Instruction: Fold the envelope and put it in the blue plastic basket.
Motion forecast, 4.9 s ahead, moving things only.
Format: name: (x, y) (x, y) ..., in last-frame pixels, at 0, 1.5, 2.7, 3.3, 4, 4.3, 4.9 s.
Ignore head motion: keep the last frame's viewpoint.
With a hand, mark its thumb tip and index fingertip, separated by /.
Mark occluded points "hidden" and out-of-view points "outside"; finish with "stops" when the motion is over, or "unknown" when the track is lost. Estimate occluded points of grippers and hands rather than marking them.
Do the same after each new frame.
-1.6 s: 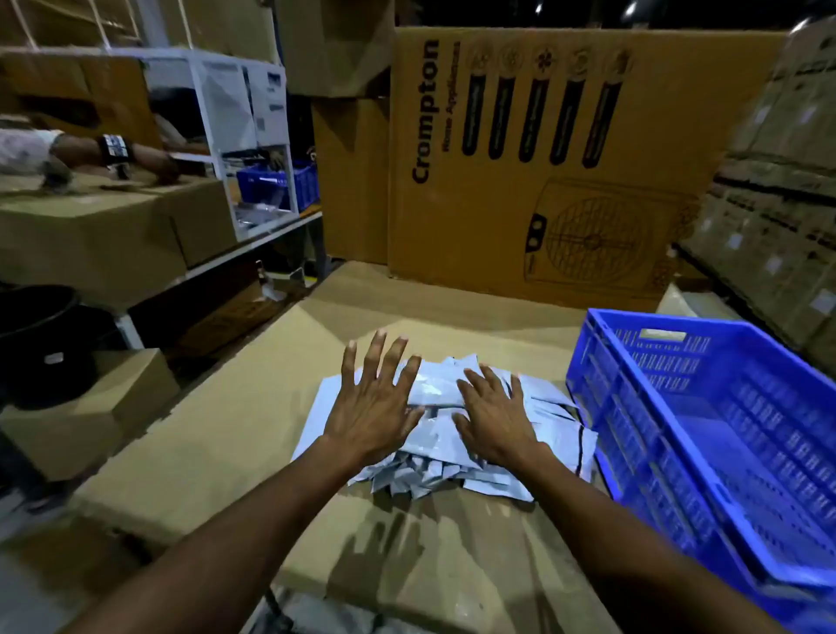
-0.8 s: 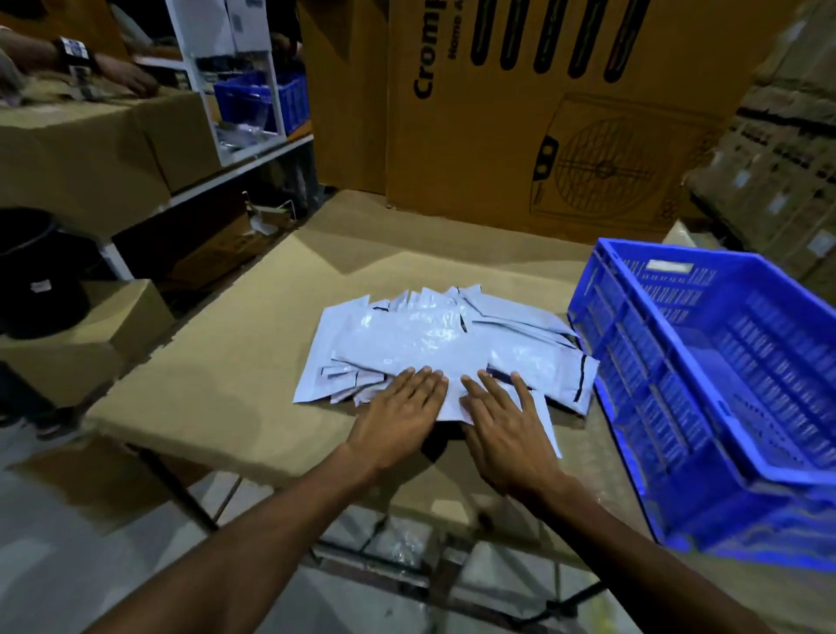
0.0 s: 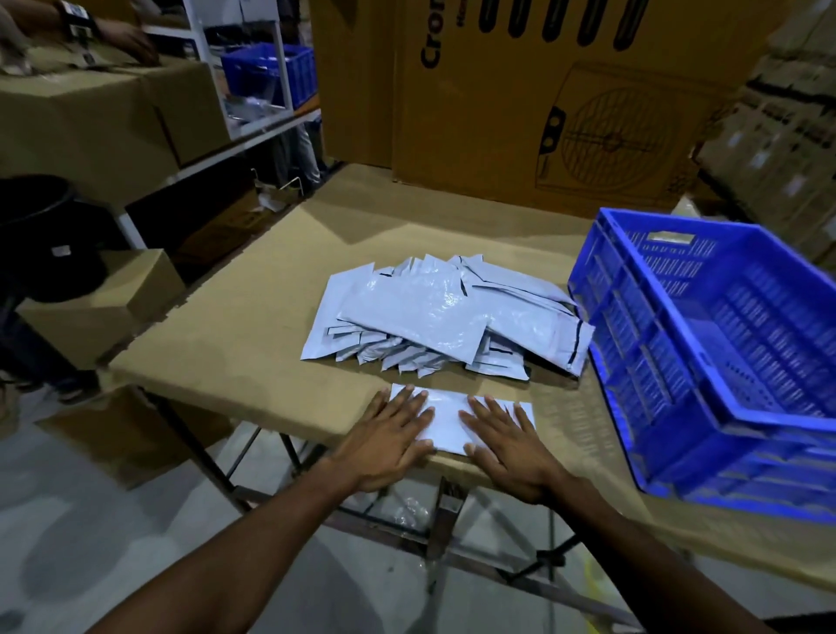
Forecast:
white plastic envelope: (455, 420) (464, 427) (461, 424) (463, 421) (484, 418) (486, 409) (672, 276)
left hand: (433, 438)/(433, 404) (424, 429)/(415, 392) (439, 431)/(435, 395) (442, 424)/(440, 388) (430, 428)/(451, 401) (447, 421)/(432, 370) (523, 426)/(510, 390)
right hand: (472, 446)/(462, 407) (442, 422)/(443, 392) (463, 434)/(459, 398) (473, 454)/(471, 438) (495, 464)/(471, 451) (521, 447)/(506, 435) (692, 291)/(673, 260)

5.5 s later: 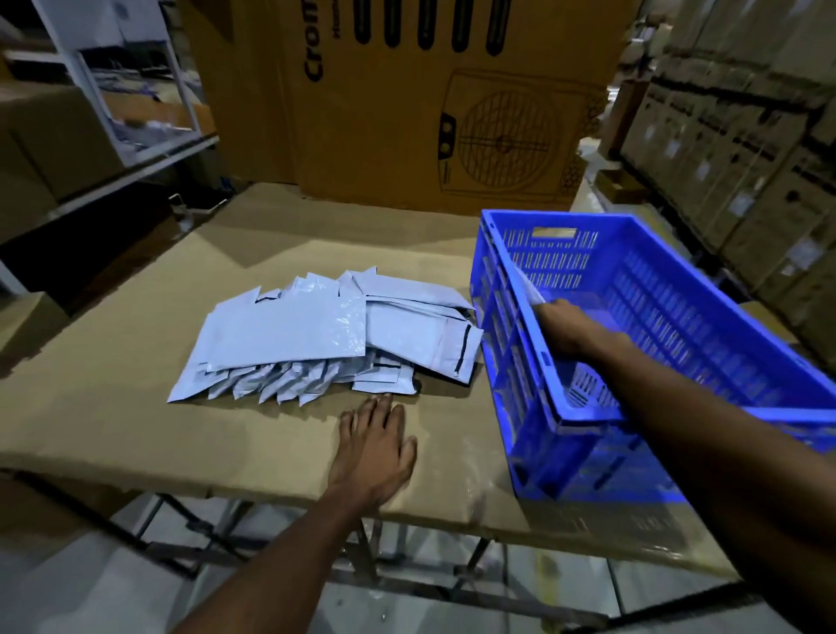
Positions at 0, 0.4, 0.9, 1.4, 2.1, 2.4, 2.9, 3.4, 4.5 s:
white plastic envelope: (290, 328) (290, 328) (290, 328) (290, 328) (308, 367) (338, 397) (348, 441) (347, 450) (344, 451)
left hand: (410, 436)/(399, 405) (409, 436)/(399, 405) (406, 439)/(398, 412) (326, 453)/(325, 433) (300, 457)/(284, 407) (298, 456)/(279, 425) (300, 461)/(270, 422) (330, 462)/(334, 431) (312, 460)/(313, 421)
right hand: (533, 339)/(523, 320) (507, 348)/(513, 293) (544, 280)/(532, 271) (366, 337)/(358, 318) (383, 410)/(356, 380) (406, 465)/(381, 432) (431, 504)/(388, 465) (328, 451)/(327, 422) (360, 459)/(380, 416)

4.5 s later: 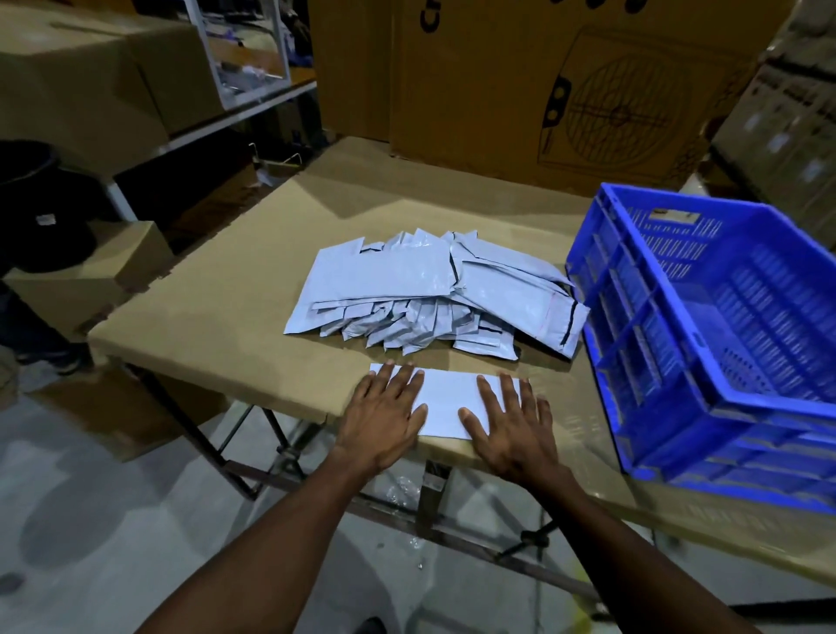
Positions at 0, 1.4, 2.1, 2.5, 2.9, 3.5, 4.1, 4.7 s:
white plastic envelope: (447, 403) (446, 405) (454, 397) (456, 386) (454, 375) (666, 257) (676, 298) hidden
left hand: (423, 405)/(418, 370) (416, 414)/(409, 386) (421, 400)/(413, 367) (412, 403)/(424, 380) (409, 392)/(394, 343) (501, 406)/(491, 365) (528, 402)/(514, 377) (525, 404)/(512, 383)
right hand: (468, 412)/(484, 375) (448, 408)/(452, 372) (464, 423)/(460, 419) (467, 425)/(448, 413) (478, 407)/(471, 403) (685, 253)/(668, 220) (657, 325)/(653, 315) (643, 314)/(628, 283)

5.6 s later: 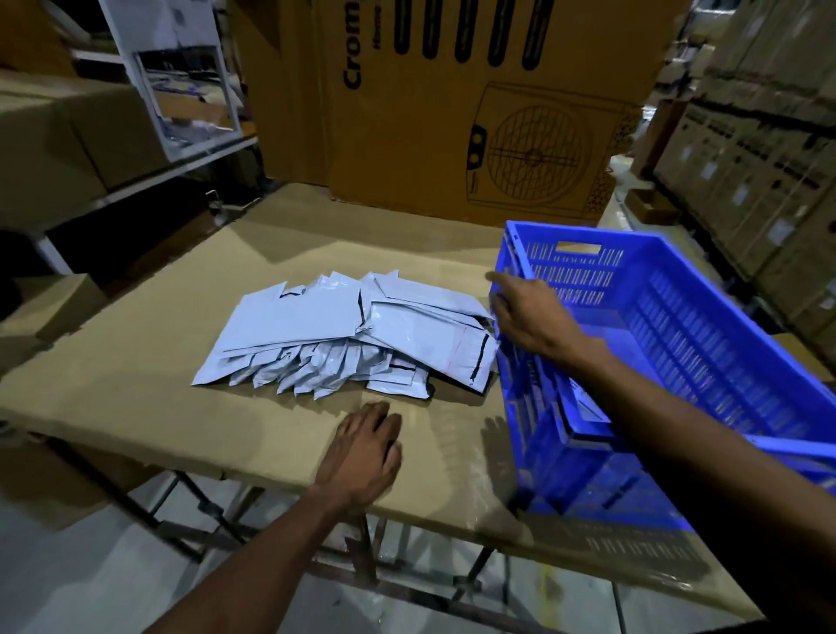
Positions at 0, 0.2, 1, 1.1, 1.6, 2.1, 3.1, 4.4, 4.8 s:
white plastic envelope: (294, 319) (294, 319) (291, 326) (291, 328) (340, 375) (356, 439) stops
left hand: (395, 443)/(395, 423) (346, 440)/(345, 421) (328, 445)/(321, 416) (328, 446)/(322, 417) (323, 450)/(308, 400) (343, 450)/(336, 424) (330, 441)/(334, 403) (326, 445)/(323, 407) (325, 447)/(321, 404)
right hand: (495, 292)/(489, 273) (416, 315)/(413, 303) (367, 332)/(354, 326) (358, 336)/(355, 336) (400, 430)/(390, 412) (413, 476)/(403, 460) (385, 445)/(410, 408) (380, 444)/(392, 407) (366, 444)/(378, 405)

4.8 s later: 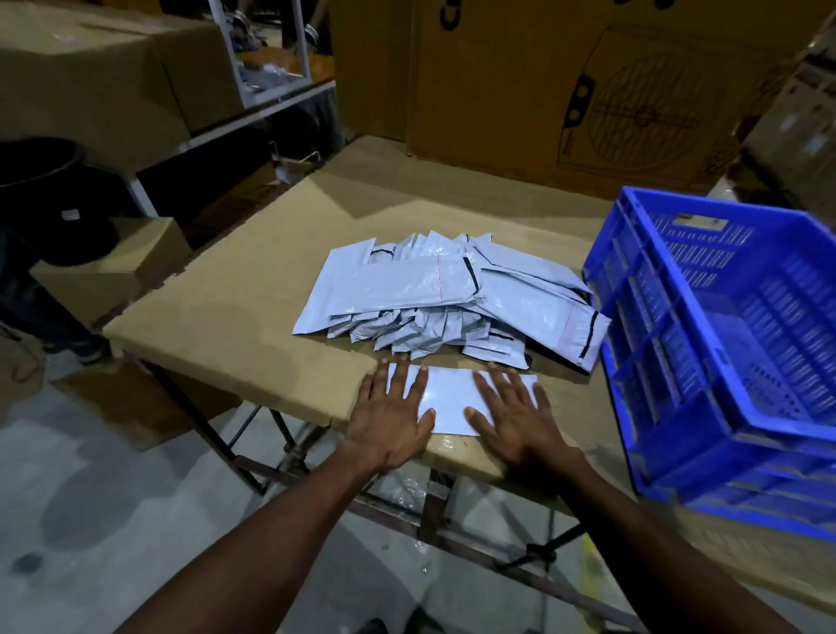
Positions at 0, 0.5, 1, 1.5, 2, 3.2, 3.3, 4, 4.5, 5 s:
white plastic envelope: (456, 399) (464, 400) (482, 392) (578, 303) (740, 259) hidden hidden hidden hidden hidden
white plastic envelope: (404, 284) (404, 284) (404, 284) (404, 284) (404, 284) (404, 284) (404, 284) (398, 285) (450, 345) (483, 401)
left hand: (431, 407)/(421, 364) (433, 405)/(422, 364) (442, 406)/(454, 387) (463, 399)/(446, 352) (514, 400)/(497, 370) (503, 402)/(496, 379) (493, 404)/(487, 380) (431, 395)/(428, 372) (437, 395)/(430, 383) (465, 426)/(443, 406)
right hand: (471, 409)/(478, 371) (480, 430)/(476, 430) (490, 444)/(471, 439) (591, 303)/(576, 289) (761, 268)/(747, 252) (676, 230)/(668, 229) (630, 230)/(624, 226) (458, 323)/(434, 285) (510, 405)/(484, 365) (539, 452)/(516, 424)

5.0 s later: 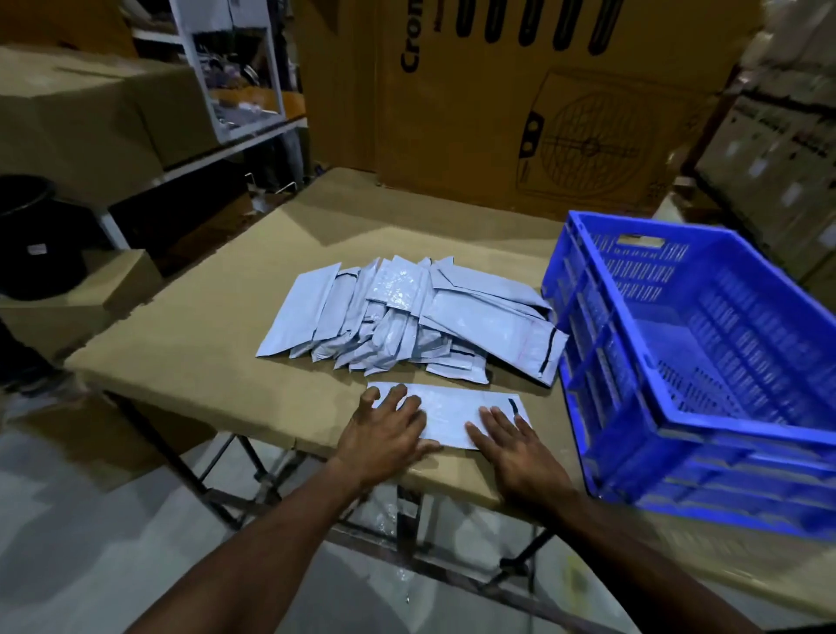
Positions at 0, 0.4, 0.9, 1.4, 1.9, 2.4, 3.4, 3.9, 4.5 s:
white plastic envelope: (445, 416) (447, 420) (452, 422) (451, 421) (446, 421) (444, 421) (445, 413) (448, 413) (440, 388)
left hand: (428, 441)/(408, 422) (436, 422)/(433, 389) (432, 419)/(424, 387) (419, 419)/(415, 387) (417, 419)/(416, 384) (418, 418)/(415, 383) (424, 426)/(414, 384) (397, 428)/(416, 392) (405, 406)/(390, 367)
right hand: (500, 462)/(478, 436) (441, 417)/(439, 392) (477, 425)/(489, 392) (432, 416)/(429, 392) (476, 422)/(485, 392) (464, 427)/(472, 390) (466, 437)/(462, 438) (447, 453)/(433, 450) (465, 416)/(456, 410)

